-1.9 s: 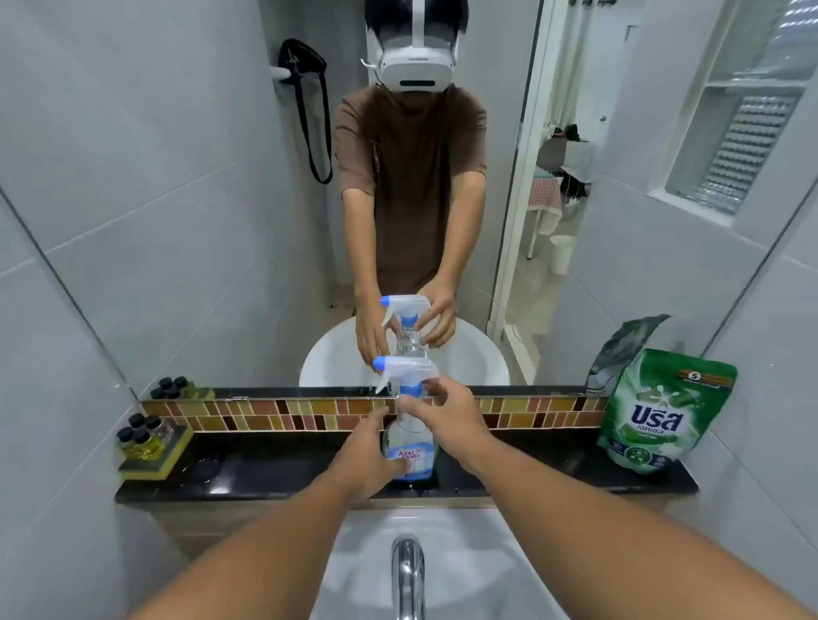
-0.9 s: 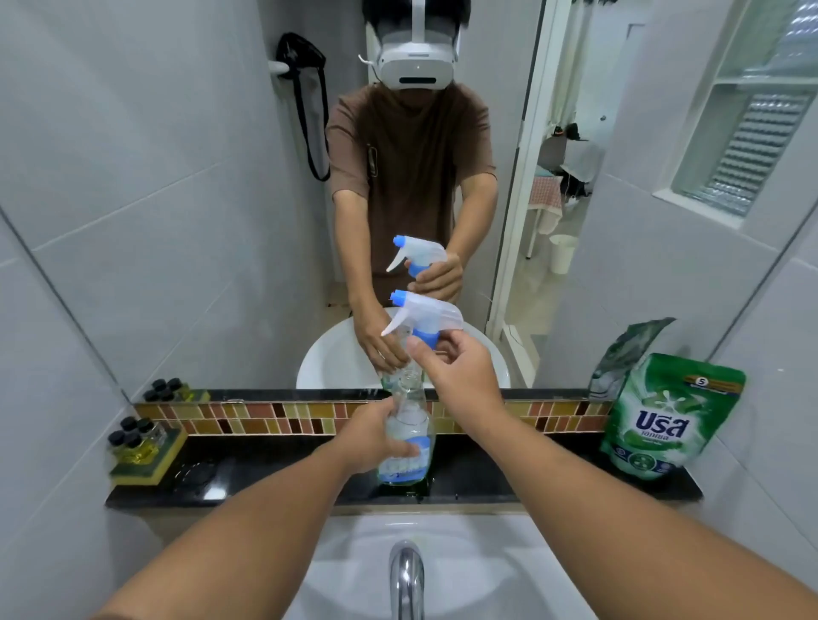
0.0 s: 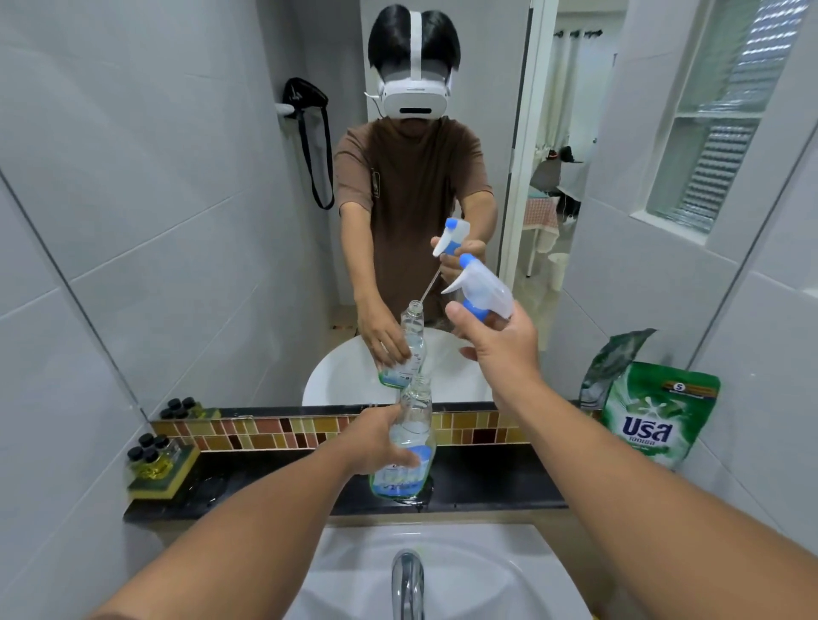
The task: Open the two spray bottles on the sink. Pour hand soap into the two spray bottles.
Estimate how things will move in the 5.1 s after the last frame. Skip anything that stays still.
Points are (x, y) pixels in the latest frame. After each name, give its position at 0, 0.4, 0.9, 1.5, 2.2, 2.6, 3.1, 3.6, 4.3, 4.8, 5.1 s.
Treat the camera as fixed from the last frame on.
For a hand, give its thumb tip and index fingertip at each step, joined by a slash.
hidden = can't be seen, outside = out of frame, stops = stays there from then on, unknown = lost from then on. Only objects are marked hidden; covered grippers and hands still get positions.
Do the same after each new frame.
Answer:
white and blue spray nozzle: (482, 288) (581, 201) (488, 357) (457, 464) (446, 475) (445, 472) stops
left hand: (418, 461)/(414, 424) (411, 464)/(406, 427) (415, 465)/(406, 429) (407, 471)/(401, 433) (408, 477)/(401, 438) (408, 482)/(402, 438) (389, 498)/(370, 452) (433, 519)/(422, 518) (600, 452)/(585, 441) (614, 424)/(598, 408) (597, 421)/(602, 430)
right hand: (450, 304)/(473, 295) (540, 219)/(557, 216) (491, 374)/(497, 361) (465, 463)/(468, 455) (453, 464)/(455, 447) (463, 455)/(463, 435) (476, 481)/(477, 460) (552, 521)/(554, 490) (699, 494)/(711, 485) (689, 464)/(680, 439) (691, 451)/(686, 445)

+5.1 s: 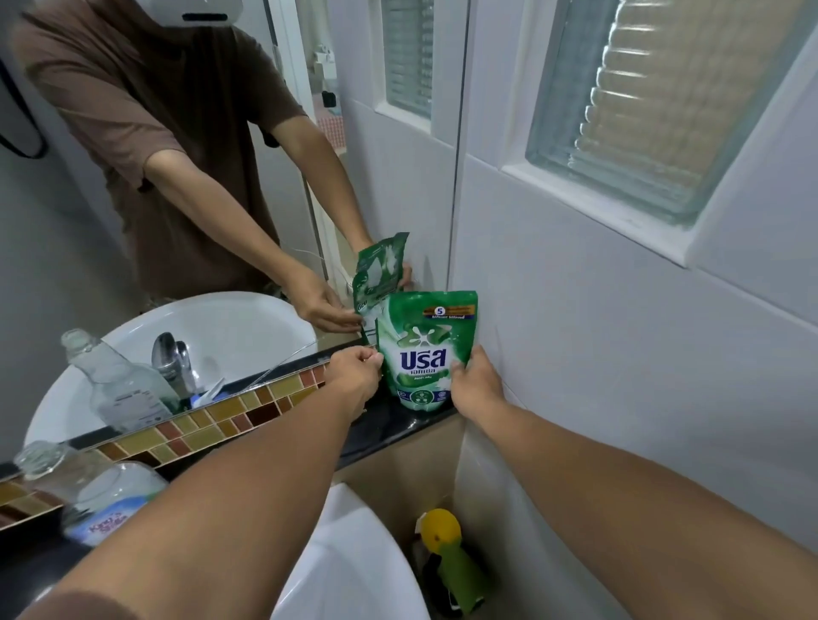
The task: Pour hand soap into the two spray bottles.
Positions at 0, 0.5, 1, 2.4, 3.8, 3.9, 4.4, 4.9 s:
green soap refill pouch: (426, 350) (402, 307) (279, 329) (139, 416) (117, 412) (119, 409) (99, 405) (105, 396)
left hand: (376, 357)/(381, 366) (334, 297)/(355, 308) (194, 304)/(214, 302) (88, 441)/(128, 430) (77, 454)/(123, 431) (75, 454)/(124, 433) (73, 449)/(112, 426) (52, 454)/(105, 427)
right hand: (458, 360)/(454, 356) (435, 309)/(432, 303) (298, 313)/(294, 321) (75, 386)/(94, 374) outside/(34, 373) (2, 395)/(39, 369) (0, 390)/(3, 383) outside/(22, 347)

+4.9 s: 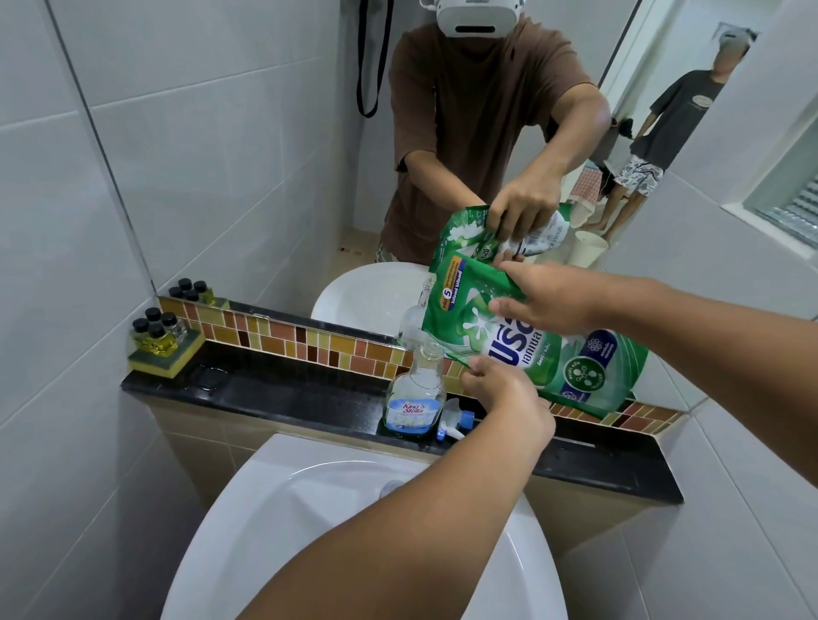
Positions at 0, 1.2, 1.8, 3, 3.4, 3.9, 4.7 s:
green soap refill pouch: (530, 341) (535, 348) (533, 346) (509, 364) (510, 362) (533, 356) (587, 381)
left hand: (471, 355)/(482, 353) (479, 361)/(491, 357) (479, 362)/(492, 358) (455, 359)/(467, 366) (459, 338)/(469, 350) (496, 315)/(505, 330) (555, 342)/(556, 353)
right hand: (488, 304)/(491, 283) (495, 307)/(502, 298) (494, 305)/(504, 302) (514, 331)/(514, 330) (535, 332)/(528, 334) (578, 344)/(567, 345) (643, 379)/(644, 373)

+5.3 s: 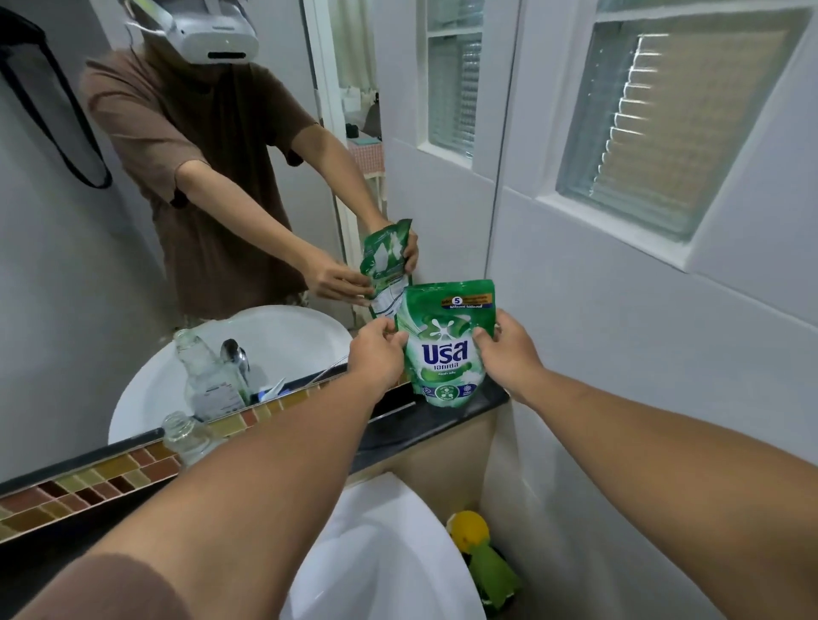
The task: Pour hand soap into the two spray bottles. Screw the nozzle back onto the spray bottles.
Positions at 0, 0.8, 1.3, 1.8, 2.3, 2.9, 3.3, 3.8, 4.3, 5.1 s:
clear plastic bottle with blue label: (194, 442) (194, 442) (194, 442) (194, 442) (194, 442) (194, 442) (207, 476) (209, 474) stops
white and blue spray nozzle: (288, 461) (288, 461) (288, 461) (288, 461) (288, 461) (288, 461) (288, 463) (282, 430) (115, 272) (63, 299)
green soap refill pouch: (446, 344) (468, 345) stops
left hand: (400, 331)/(401, 341) (427, 334)/(427, 339) (412, 366)/(409, 359) (379, 443)/(369, 436) (263, 515)/(261, 518) (200, 506)/(175, 467) (210, 501)/(198, 452) (215, 494)/(208, 450) stops
right hand: (476, 328)/(470, 318) (499, 332)/(492, 330) (495, 370)/(500, 370) (439, 406)/(447, 398) (334, 437)/(340, 424) (291, 458)/(288, 438) (302, 468)/(284, 433) (288, 441)/(283, 423) (89, 311)/(84, 278) (29, 339)/(45, 297)

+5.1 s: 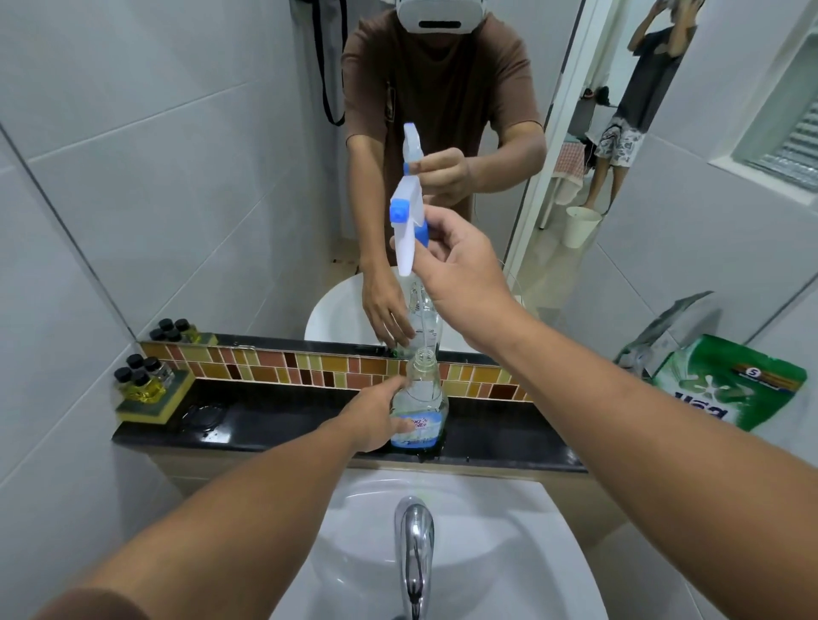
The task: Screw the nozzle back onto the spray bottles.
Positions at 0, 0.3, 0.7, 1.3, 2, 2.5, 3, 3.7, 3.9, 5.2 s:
white and blue spray nozzle: (409, 217) (411, 287) (422, 341) (416, 341) (423, 337) (429, 342) (427, 332) (434, 348) stops
left hand: (413, 426)/(412, 382) (411, 425)/(411, 381) (411, 425)/(411, 382) (416, 426)/(414, 383) (448, 397)/(446, 366) (450, 399)/(447, 382) (451, 386)/(443, 366) (453, 389)/(448, 375) (450, 391)/(446, 374) (444, 399)/(438, 382)
right hand: (397, 244)/(407, 212) (402, 310)/(409, 282) (413, 358)/(420, 330) (411, 358)/(430, 337) (411, 355)/(423, 336) (427, 366)/(464, 315) (429, 331)/(429, 301) (414, 333)/(406, 328) (415, 315)/(426, 310) (436, 335)/(438, 327)

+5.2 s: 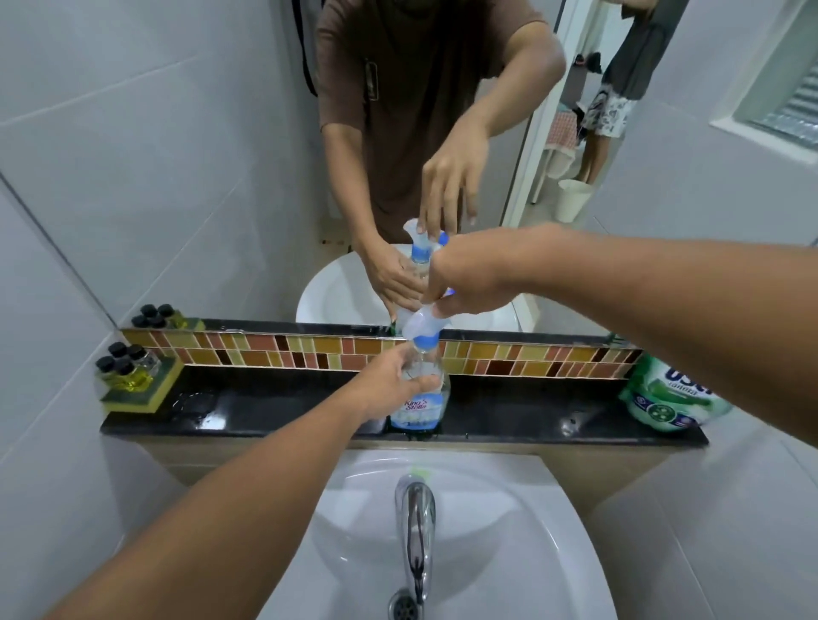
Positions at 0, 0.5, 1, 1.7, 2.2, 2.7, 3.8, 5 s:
left hand: (442, 377)/(435, 360) (442, 376)/(434, 355) (441, 377)/(436, 359) (438, 377)/(436, 359) (443, 375)/(437, 360) (444, 375)/(438, 359) (416, 406)/(411, 363) (410, 404)/(409, 367)
right hand: (433, 311)/(434, 303) (417, 271)/(430, 294) (409, 304)/(426, 306) (441, 319)/(400, 305) (422, 320)/(440, 309) (417, 318)/(446, 320) (449, 387)/(442, 363) (443, 398)/(444, 360)

